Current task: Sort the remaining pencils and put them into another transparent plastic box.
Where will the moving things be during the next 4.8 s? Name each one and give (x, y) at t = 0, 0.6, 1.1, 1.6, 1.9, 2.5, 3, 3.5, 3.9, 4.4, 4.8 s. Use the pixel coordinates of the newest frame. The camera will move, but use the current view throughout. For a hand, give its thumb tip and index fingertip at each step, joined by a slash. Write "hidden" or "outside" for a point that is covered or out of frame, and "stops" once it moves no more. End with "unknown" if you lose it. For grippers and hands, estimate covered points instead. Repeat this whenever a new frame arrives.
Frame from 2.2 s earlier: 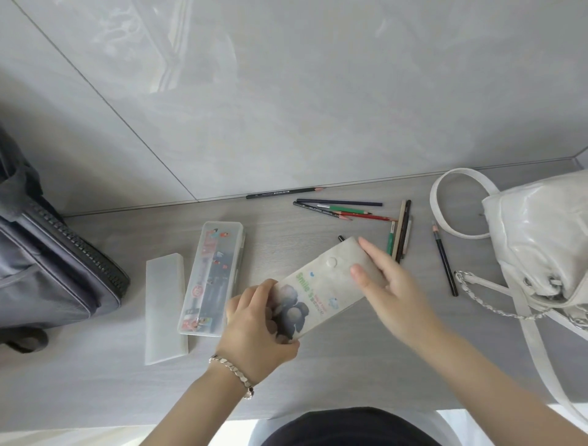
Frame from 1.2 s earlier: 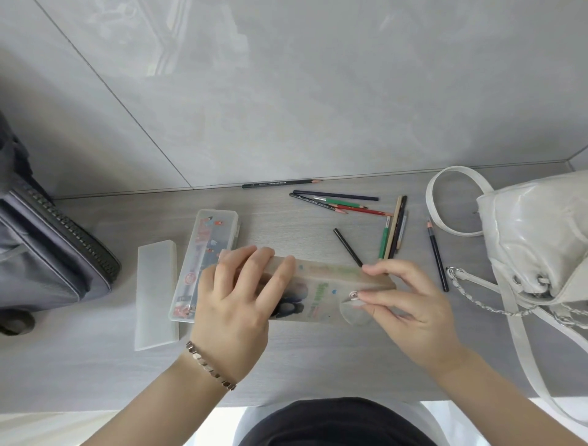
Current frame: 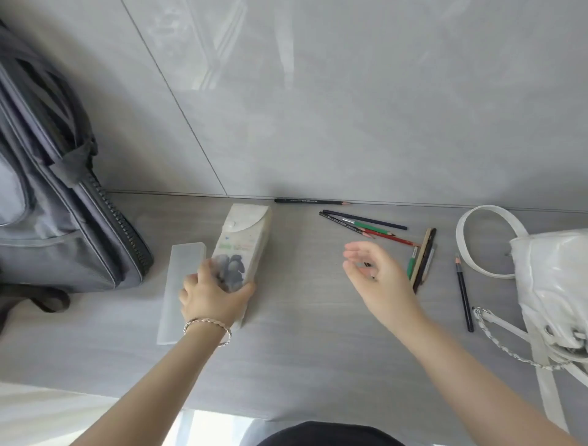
long pencil case with bear print: (237, 257) (216, 260) stops
plain frosted plastic box: (179, 291) (181, 293) (193, 248) (353, 305) (344, 304) (317, 289) (334, 290) (338, 291) (332, 284) (336, 290) (332, 277)
black charcoal pencil: (377, 278) (377, 278) (377, 278) (374, 278) (373, 277) (371, 277) (462, 276) (355, 293) (398, 278) (356, 297) (337, 300)
black charcoal pencil: (464, 294) (464, 294) (464, 294) (464, 294) (464, 294) (464, 294) (461, 291) (366, 317) (345, 298) (335, 277) (328, 262)
left hand: (249, 284)/(217, 261) (187, 300)/(177, 282) (203, 256)/(186, 224) (361, 327)/(347, 272) (329, 305)/(341, 292) (306, 277)/(299, 263) (329, 282)/(317, 268) (342, 292)/(324, 267) (334, 282)/(312, 258) (342, 290)/(319, 262) (343, 278)/(321, 251)
right hand: (344, 261)/(343, 248) (325, 295)/(318, 292) (330, 293)/(325, 289) (360, 267)/(343, 260) (382, 263)/(352, 262) (376, 289)/(375, 280) (457, 289)/(467, 276) (349, 300)/(343, 266) (393, 275)/(376, 255) (336, 286)/(341, 274) (323, 297)/(335, 254)

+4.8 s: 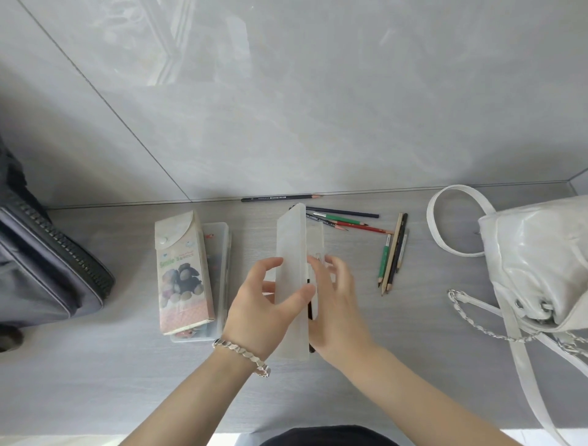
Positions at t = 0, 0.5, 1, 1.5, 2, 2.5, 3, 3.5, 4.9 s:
plain frosted plastic box: (300, 283) (271, 245) (254, 243) (243, 250) (245, 265) (282, 280) (277, 284) (289, 285) (292, 283)
black charcoal pencil: (310, 303) (283, 259) (267, 253) (257, 263) (258, 280) (292, 300) (291, 303) (302, 304) (306, 305)
black charcoal pencil: (292, 264) (283, 245) (266, 238) (252, 251) (257, 275) (294, 301) (296, 307) (312, 315) (316, 310)
long black pencil with white lettering: (281, 197) (281, 197) (281, 197) (290, 203) (309, 189) (301, 267) (276, 268) (287, 276) (297, 293)
long dark blue pencil: (337, 211) (331, 212) (307, 199) (300, 206) (311, 205) (309, 211) (367, 204) (335, 242) (303, 293)
left hand: (312, 281)/(288, 254) (278, 241)/(256, 223) (260, 237)/(238, 224) (249, 246)/(226, 234) (249, 259)/(229, 247) (281, 278)/(267, 258) (278, 279)/(263, 264) (292, 286)/(276, 263) (296, 280)/(280, 263)
right hand: (296, 301)/(305, 254) (358, 206)/(352, 197) (330, 206)/(323, 193) (322, 209)/(322, 206) (328, 201)/(329, 203) (310, 234)/(315, 245) (364, 209)/(343, 202) (329, 218)/(317, 249) (409, 274)/(391, 270)

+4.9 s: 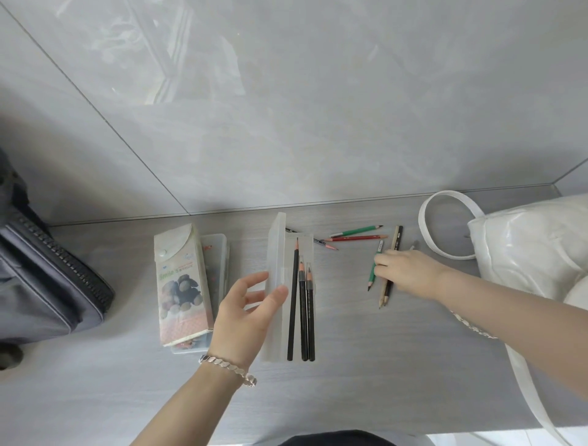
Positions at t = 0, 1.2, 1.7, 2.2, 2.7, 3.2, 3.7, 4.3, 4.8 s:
plain frosted plastic box: (288, 291) (296, 295) (295, 289) (294, 293) (289, 288) (295, 284) (293, 287) (289, 275) (277, 268)
black charcoal pencil: (303, 311) (309, 323) (310, 308) (305, 312) (306, 306) (303, 299) (302, 305) (301, 292) (288, 286)
black charcoal pencil: (311, 313) (317, 324) (319, 312) (312, 314) (314, 306) (311, 300) (309, 306) hidden hidden
tan wooden pencil: (389, 267) (286, 303) (289, 297) (285, 302) (286, 298) (284, 289) (282, 295) (278, 284) (267, 278)
long black pencil: (394, 266) (296, 306) (296, 299) (291, 304) (292, 299) (290, 291) (288, 297) (283, 284) (270, 276)
short green pencil with white end: (375, 266) (375, 266) (375, 266) (375, 266) (361, 288) (315, 296) (309, 306) (301, 289) (285, 272)
short silver-grey pencil: hidden (394, 257) (394, 257) (394, 263) (363, 282) (335, 271) (331, 265) (307, 294) (291, 280)
left hand: (292, 287)/(277, 271) (294, 295)/(283, 274) (277, 285)/(273, 277) (281, 283)/(276, 275) (271, 282)/(269, 274) (287, 286)/(276, 268) (281, 287)/(271, 274) (276, 268)/(268, 259) (266, 262)/(257, 252)
right hand: (404, 279)/(386, 276) (285, 281)/(298, 246) (309, 281)/(307, 261) (420, 292)/(402, 280) (392, 303)/(371, 294) (312, 287)/(311, 278) (326, 259)/(310, 260) (315, 260)/(317, 240) (364, 236)/(358, 228)

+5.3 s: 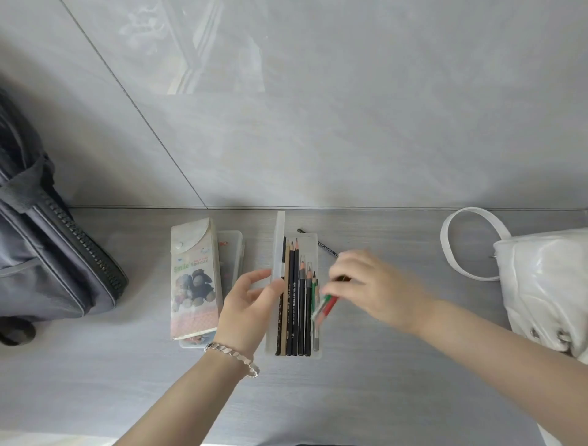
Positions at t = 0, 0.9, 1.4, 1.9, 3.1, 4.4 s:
plain frosted plastic box: (295, 289) (309, 295) (312, 295) (309, 280) (287, 280) (294, 286)
tan wooden pencil: (286, 298) (300, 305) (304, 308) (300, 290) (277, 287) hidden
long black pencil: (290, 298) (305, 306) (309, 308) (304, 290) (280, 287) hidden
short silver-grey pencil: (317, 324) hidden hidden hidden (302, 300) hidden
green pencil: (326, 302) (324, 309) (321, 318) (311, 293) (286, 287) hidden
red pencil: (331, 303) (322, 316) (328, 321) (321, 298) (296, 293) hidden
black pencil with pink tip: (323, 246) (323, 246) (323, 246) hidden (325, 260) hidden
left hand: (284, 278)/(278, 269) (299, 286)/(292, 276) (305, 289)/(297, 279) (302, 273)/(294, 262) (276, 269)/(269, 260) (318, 322)/(309, 273)
right hand: (330, 280)/(322, 283) (308, 300)/(316, 275) (312, 292)/(318, 287) (315, 297)/(314, 263) (341, 230)/(342, 229) (300, 306)/(301, 315)

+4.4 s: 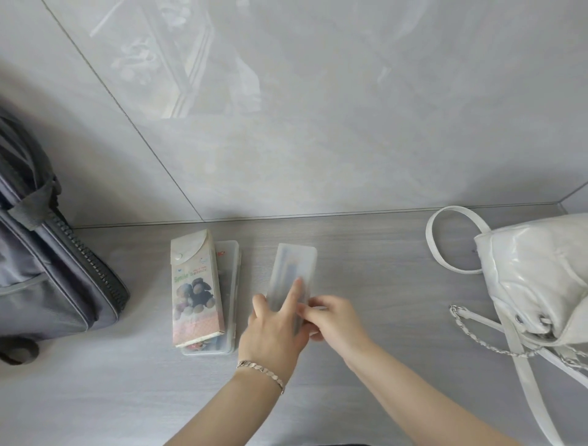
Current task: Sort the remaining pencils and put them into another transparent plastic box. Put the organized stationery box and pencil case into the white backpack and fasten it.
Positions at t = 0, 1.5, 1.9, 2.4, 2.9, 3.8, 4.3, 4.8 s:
plain frosted plastic box: (290, 287) (261, 295) stops
white quilted backpack: (538, 280) (577, 279) (560, 316) (370, 296) (354, 295) (353, 302) (355, 303) (361, 304)
left hand: (314, 318)/(302, 273) (441, 317)/(430, 298) (530, 326)/(501, 279) (347, 305)/(315, 324) (320, 306)/(304, 329) (335, 348)/(350, 290) (314, 339)/(347, 298) (333, 311)/(340, 300)
right hand: (296, 304)/(298, 313) (568, 325)/(574, 295) (495, 307)/(550, 303) (344, 292)/(347, 281) (355, 313)/(355, 318) (336, 347)/(357, 365) (341, 326)/(356, 314) (369, 198)/(382, 222)

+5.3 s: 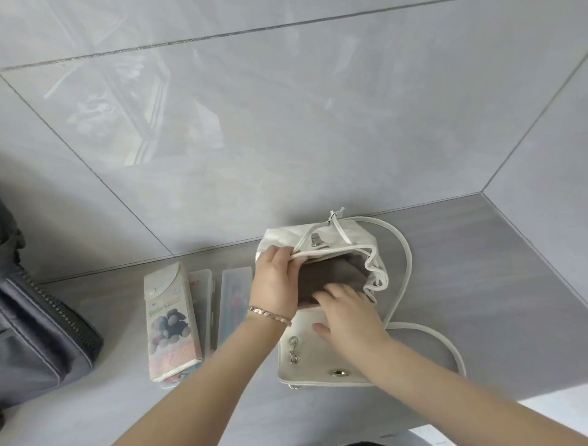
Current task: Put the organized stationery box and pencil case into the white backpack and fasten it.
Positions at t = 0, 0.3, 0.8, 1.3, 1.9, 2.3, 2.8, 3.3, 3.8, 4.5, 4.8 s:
long pencil case with bear print: (172, 322) (172, 322) (172, 322) (166, 317) (310, 251) (308, 240) (329, 281) (326, 286) (300, 286) stops
plain frosted plastic box: (234, 311) (234, 311) (234, 311) (234, 311) (234, 311) (234, 311) (234, 311) (234, 311) (234, 311) (237, 272) (285, 268)
white quilted backpack: (323, 290) (327, 271) (324, 291) (326, 296) (327, 302) (329, 308) (349, 303) (335, 298) (331, 308) (330, 305) (327, 302)
left hand: (298, 251)/(296, 260) (280, 199)/(283, 213) (285, 238)/(285, 245) (198, 321)/(158, 310) (330, 276)/(310, 248) (254, 297)/(282, 266) (275, 291)/(311, 248) (269, 293)/(292, 251) (214, 328)/(192, 307) (252, 288)/(228, 289) (305, 293)/(270, 285)
right hand: (316, 326)/(314, 302) (333, 289)/(321, 288) (300, 291)/(307, 277) (328, 253)/(313, 230) (302, 218)/(302, 225) (317, 245)/(318, 226) (316, 288)/(306, 269) (299, 313)/(295, 285) (296, 281)/(299, 261) (288, 257)/(284, 266) (286, 254)/(277, 266)

